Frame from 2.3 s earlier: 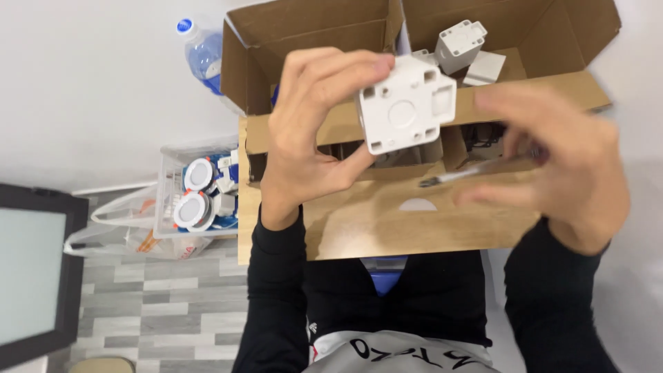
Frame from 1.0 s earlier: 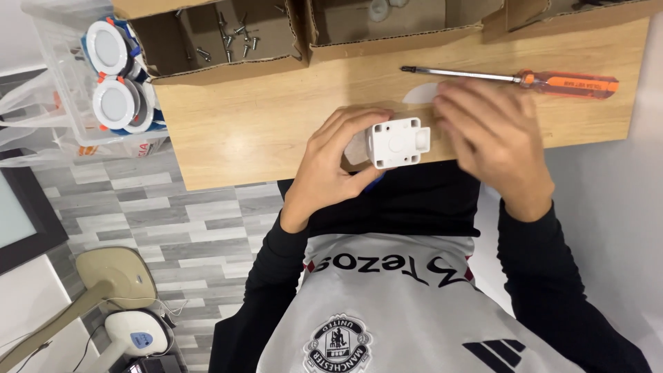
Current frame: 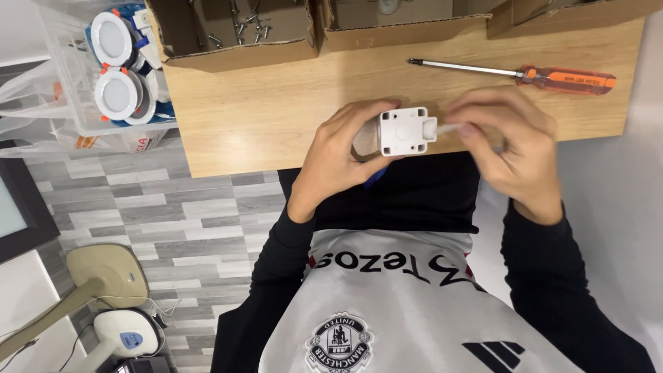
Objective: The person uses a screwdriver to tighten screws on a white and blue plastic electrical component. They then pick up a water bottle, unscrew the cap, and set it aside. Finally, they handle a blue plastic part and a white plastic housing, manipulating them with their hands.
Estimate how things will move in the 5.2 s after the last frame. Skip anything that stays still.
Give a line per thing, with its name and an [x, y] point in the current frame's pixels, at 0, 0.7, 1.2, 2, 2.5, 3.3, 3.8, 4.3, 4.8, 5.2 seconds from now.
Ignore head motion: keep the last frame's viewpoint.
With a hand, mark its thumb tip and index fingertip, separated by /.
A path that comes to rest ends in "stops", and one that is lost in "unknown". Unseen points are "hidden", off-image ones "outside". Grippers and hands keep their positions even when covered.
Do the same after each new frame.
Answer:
thin white plastic pry piece: [450, 127] [388, 106] [386, 105] [388, 113] stops
right hand: [459, 117]/[452, 117] [405, 101]/[396, 95] [407, 103]/[396, 96] [409, 106]/[393, 104] [410, 106]/[396, 104] [410, 105]/[397, 105] [411, 103]/[396, 103] [409, 105]/[395, 104] stops

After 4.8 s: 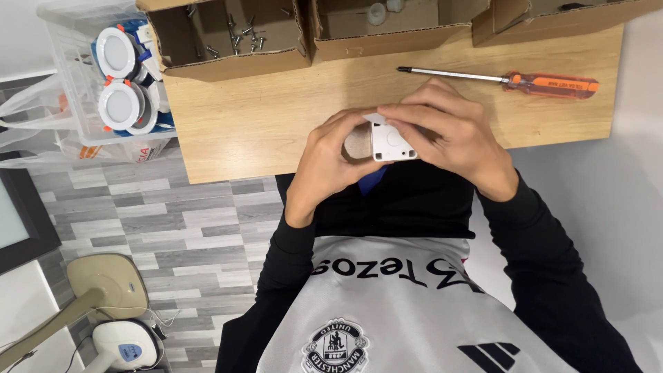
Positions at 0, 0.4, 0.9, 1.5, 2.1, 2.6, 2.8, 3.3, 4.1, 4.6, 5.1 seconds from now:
thin white plastic pry piece: [375, 118] [378, 121] [408, 102] [423, 93] [418, 98] [420, 99] stops
right hand: [391, 114]/[380, 112] [394, 116]/[382, 115] [419, 99]/[413, 93] [396, 119]/[384, 111] [394, 123]/[384, 115] [395, 122]/[384, 113] [395, 123]/[385, 113] [395, 122]/[385, 115] [394, 122]/[384, 113] [395, 117]/[385, 113] [393, 116]/[382, 117]

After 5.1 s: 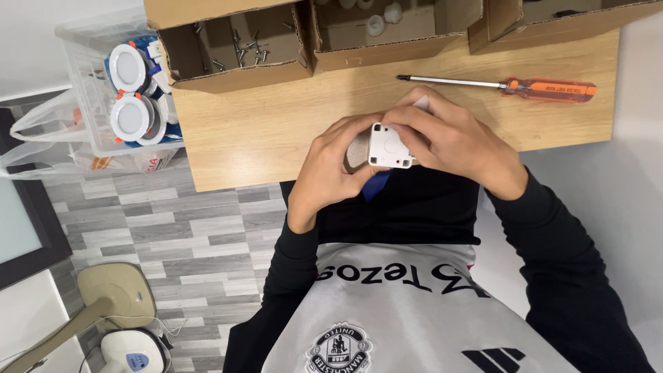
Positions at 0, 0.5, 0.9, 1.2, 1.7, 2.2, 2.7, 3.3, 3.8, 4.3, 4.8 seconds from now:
white plastic housing: [390, 146] [388, 147] [387, 147] [387, 147] [386, 147] [386, 148] [387, 147] [386, 146] [384, 142] [412, 41] outside
thin white plastic pry piece: [422, 104] [420, 104] [419, 104] [418, 101] [419, 100] [418, 99] [419, 98] [420, 99] [444, 102] [433, 108] [432, 111]
left hand: [390, 166]/[383, 116] [391, 167]/[383, 117] [390, 167]/[382, 117] [390, 166]/[383, 117] [388, 166]/[382, 118] [387, 166]/[382, 118] [389, 167]/[382, 118] [389, 168]/[382, 118] [396, 173]/[393, 120] [505, 87]/outside outside
right hand: [393, 122]/[381, 123] [391, 123]/[380, 124] [391, 125]/[383, 126] [390, 124]/[385, 127] [393, 124]/[385, 126] [392, 126]/[385, 127] [393, 126]/[385, 126] [393, 125]/[385, 126] [435, 102]/[431, 95] [432, 115]/[432, 107] [438, 115]/[432, 115]

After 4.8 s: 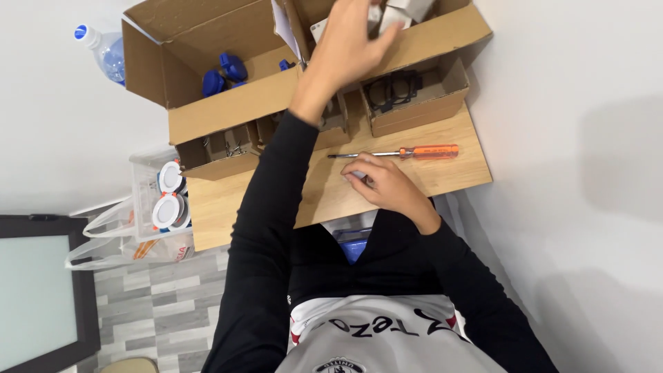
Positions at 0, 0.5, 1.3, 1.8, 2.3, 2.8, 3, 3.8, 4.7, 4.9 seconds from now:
thin white plastic pry piece: [355, 175] [348, 172] [331, 168] [330, 173] [334, 174] [331, 161] stops
white and blue electrical socket: hidden hidden hidden hidden [160, 208] [294, 197] [312, 191] [313, 185] stops
left hand: [398, 22]/[388, 3] [198, 175]/[191, 164] [223, 175]/[211, 168] [223, 179]/[203, 174] [177, 205]/[148, 206] [306, 213]/[288, 180] [323, 207]/[316, 174] [324, 184]/[322, 173] [332, 190]/[325, 171] [314, 181]/[324, 171]
right hand: [348, 175]/[345, 175] [343, 175]/[336, 173] [328, 173]/[324, 169] [326, 176]/[322, 172] [333, 189]/[332, 182] [328, 208]/[321, 178] [331, 210]/[322, 170] [326, 198]/[326, 165] [324, 197]/[328, 165] [323, 194]/[324, 164]

